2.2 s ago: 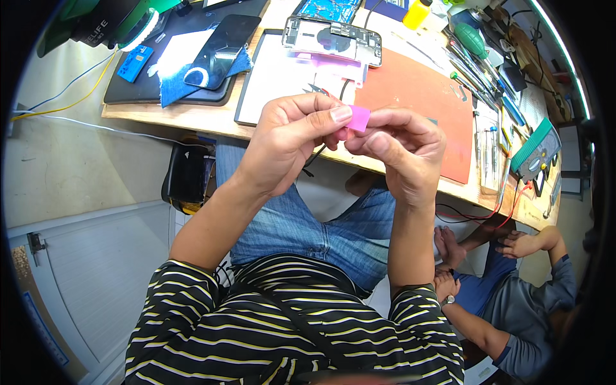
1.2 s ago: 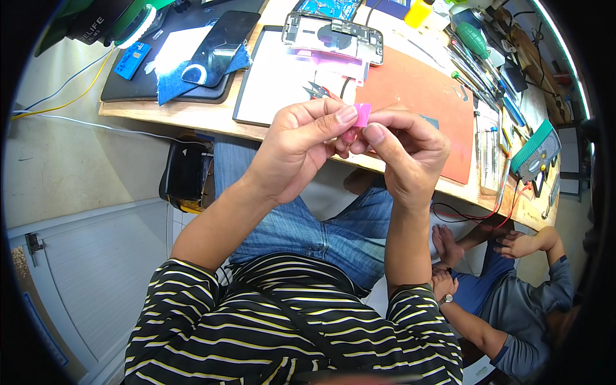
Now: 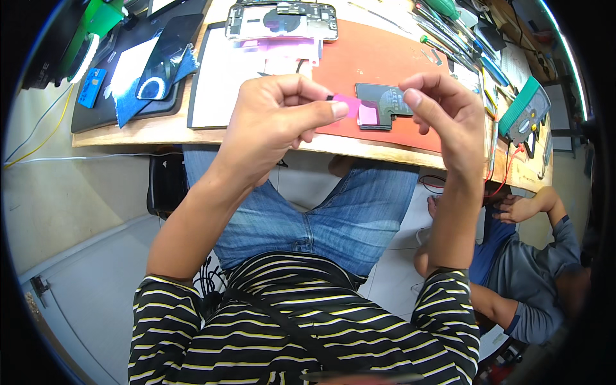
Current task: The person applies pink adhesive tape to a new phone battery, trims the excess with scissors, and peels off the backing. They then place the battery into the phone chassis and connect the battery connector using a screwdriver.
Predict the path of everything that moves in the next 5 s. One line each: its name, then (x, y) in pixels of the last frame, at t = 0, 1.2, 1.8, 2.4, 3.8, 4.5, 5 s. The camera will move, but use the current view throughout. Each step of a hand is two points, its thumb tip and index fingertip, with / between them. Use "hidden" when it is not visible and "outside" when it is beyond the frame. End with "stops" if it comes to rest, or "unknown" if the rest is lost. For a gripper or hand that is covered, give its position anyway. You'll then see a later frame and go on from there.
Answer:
small pink adhesive tape piece: (346, 106) (370, 99) (358, 87) (358, 95) stops
left hand: (340, 108)/(331, 108) (368, 106)/(360, 102) (335, 87)/(335, 99) (337, 92)/(333, 106) (341, 94)/(337, 106) (345, 93)/(338, 105) (295, 94)/(291, 107)
right hand: (407, 91)/(401, 85) (377, 102)/(376, 93) (408, 87)/(395, 62) (395, 109)/(386, 83) (389, 129)/(369, 95) (386, 126)/(361, 99) (376, 123)/(356, 103)

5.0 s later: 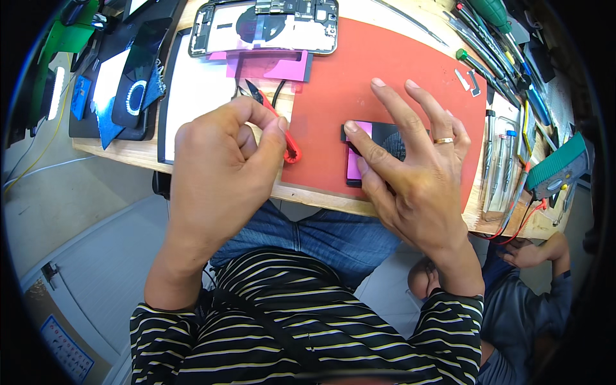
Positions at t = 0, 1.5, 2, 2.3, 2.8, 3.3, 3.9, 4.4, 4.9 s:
small pink adhesive tape piece: (361, 129) (380, 148) (355, 201) (360, 206) (354, 188) (334, 161) (327, 152) (383, 119) (367, 125)
black L-shaped phone battery: (377, 147) (375, 195) (333, 256) (336, 265) (330, 254) (304, 260) (296, 242) (387, 170) (353, 189)
pink adhesive sheet with translucent backing: (268, 66) (268, 66) (268, 66) (268, 66) (268, 66) (268, 66) (268, 66) (268, 66) (283, 56)
left hand: (274, 128)/(269, 143) (346, 157)/(347, 119) (326, 208)/(342, 202) (317, 193)/(354, 191) (318, 190)/(317, 169) (314, 193)/(338, 151) (312, 169)/(318, 165) (278, 134)/(263, 89) (241, 41)/(208, 32)
right hand: (377, 165)/(355, 138) (390, 179)/(397, 167) (364, 213)/(375, 198) (372, 222)/(383, 202) (361, 207)/(371, 192) (349, 191)/(356, 173) (342, 186)/(342, 171) (407, 135)/(403, 130) (307, 116)/(330, 104)

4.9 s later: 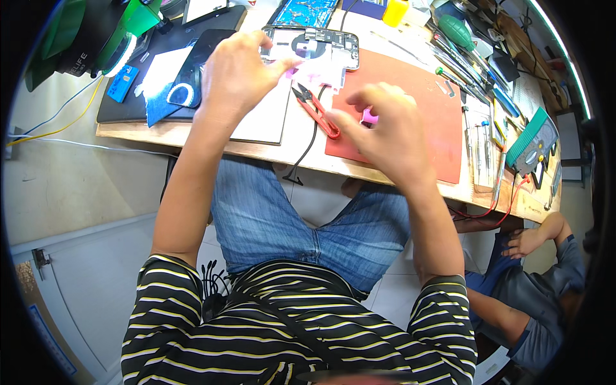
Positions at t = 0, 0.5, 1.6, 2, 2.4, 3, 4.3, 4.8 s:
pink adhesive sheet with translucent backing: (318, 73) (314, 69) (366, 95) (357, 88) (358, 94) (367, 100) (371, 99) (373, 112)
red-handled snip scissors: (318, 112) (435, 108) (433, 134) (402, 160) (395, 174) (391, 169) (389, 165) (419, 135)
left hand: (291, 58)/(264, 49) (309, 69)/(303, 60) (364, 117)/(366, 108) (339, 93)/(349, 97) (341, 98)/(349, 100) (356, 106)/(357, 106) (360, 114)/(360, 109) (360, 132)/(356, 126)
right hand: (341, 110)/(354, 104) (442, 107)/(426, 94) (388, 127)/(388, 126) (396, 156)/(377, 157) (405, 149)/(373, 152) (401, 142)/(370, 155) (397, 140)/(378, 163) (389, 130)/(387, 123)

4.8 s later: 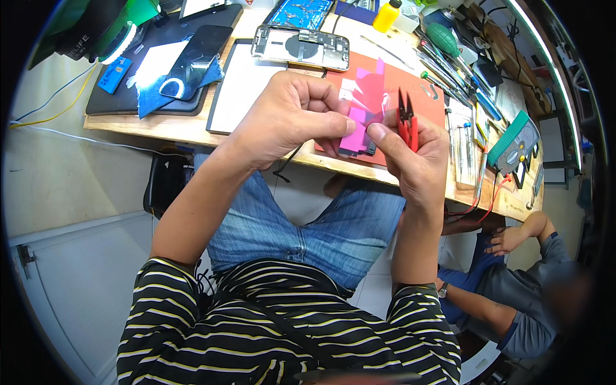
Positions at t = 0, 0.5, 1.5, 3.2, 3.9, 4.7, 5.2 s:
pink adhesive sheet with translucent backing: (363, 108) (359, 82) (391, 97) (388, 92) (379, 92) (379, 89) (382, 93)
red-handled snip scissors: (408, 125) (445, 132) (387, 149) (410, 125) (418, 115) (427, 116) (415, 119)
left hand: (350, 126)/(346, 121) (338, 85)/(341, 87) (363, 111)/(365, 110) (390, 131)/(393, 129) (395, 125)/(397, 130) (390, 115)/(393, 124) (392, 121)/(393, 128)
right hand: (377, 126)/(375, 119) (452, 121)/(420, 133) (395, 129)/(367, 149) (412, 133)/(401, 133) (405, 133)/(403, 122) (413, 129)/(417, 134) (419, 119)/(416, 134)

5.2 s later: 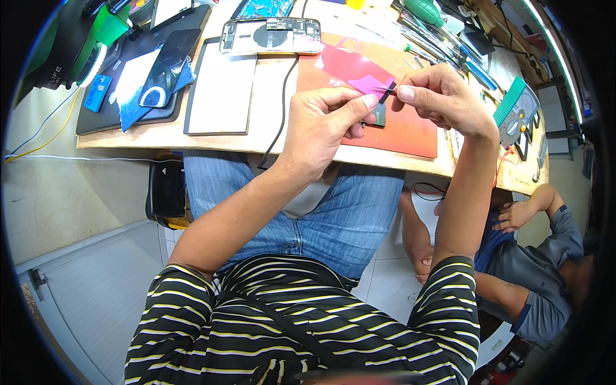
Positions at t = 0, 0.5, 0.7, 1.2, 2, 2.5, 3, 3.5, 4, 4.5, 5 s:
pink adhesive sheet with translucent backing: (357, 70) (336, 62) (338, 64) (360, 110) (349, 106) (353, 108) (370, 93) (371, 104) (370, 108) stops
red-handled snip scissors: (397, 93) (408, 79) (416, 69) (416, 93) (372, 159) (370, 163) (445, 141) (418, 135) (391, 150) (393, 151) (428, 140)
left hand: (370, 99)/(374, 107) (358, 82)/(367, 89) (359, 83)/(367, 91) (374, 112)/(363, 64) (355, 107)/(350, 107) (356, 106)/(355, 106) (373, 90)/(363, 93) (366, 100)/(356, 101) stops
right hand: (399, 92)/(402, 110) (390, 93)/(393, 90) (390, 80)/(388, 79) (398, 118)/(396, 111) (382, 148)/(351, 156) (380, 155)/(348, 165) (430, 144)/(424, 144) (405, 135)/(402, 116) (390, 159)/(383, 115) (382, 162)/(384, 114) (405, 140)/(408, 116)

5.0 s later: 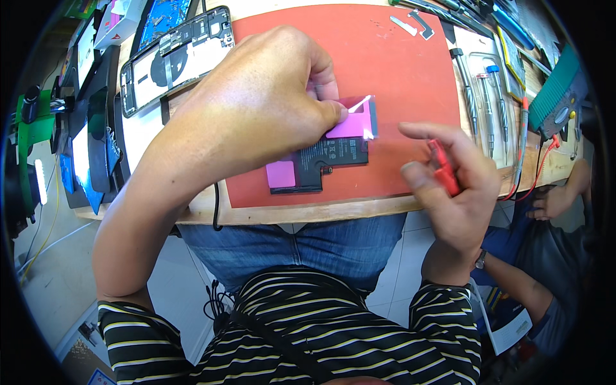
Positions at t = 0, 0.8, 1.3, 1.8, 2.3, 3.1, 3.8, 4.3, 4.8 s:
pink adhesive sheet with translucent backing: (348, 120) (346, 89) (355, 89) (359, 85) (366, 85) (366, 81) (354, 83) (299, 55) (275, 98)
red-handled snip scissors: (443, 169) (403, 158) (413, 144) (410, 134) (412, 130) (410, 122) (402, 115) (457, 86) (470, 142)
small pink tape piece with black tab: hidden hidden hidden hidden hidden hidden (388, 65) (408, 100) (404, 95)
left hand: (332, 111)/(318, 113) (342, 92)/(325, 34) (349, 105)/(321, 33) (359, 98)/(329, 30) (362, 95)/(333, 26) (362, 90)/(332, 25) (355, 93)/(330, 30) (308, 61)/(302, 34) (301, 42)/(282, 9)
right hand: (406, 170)/(410, 125) (422, 171)/(396, 179) (423, 126)/(391, 156) (415, 114)/(388, 151) (422, 109)/(391, 146) (418, 107)/(402, 147) (410, 108)/(403, 146) (466, 96)/(464, 103) (410, 103)/(417, 77)

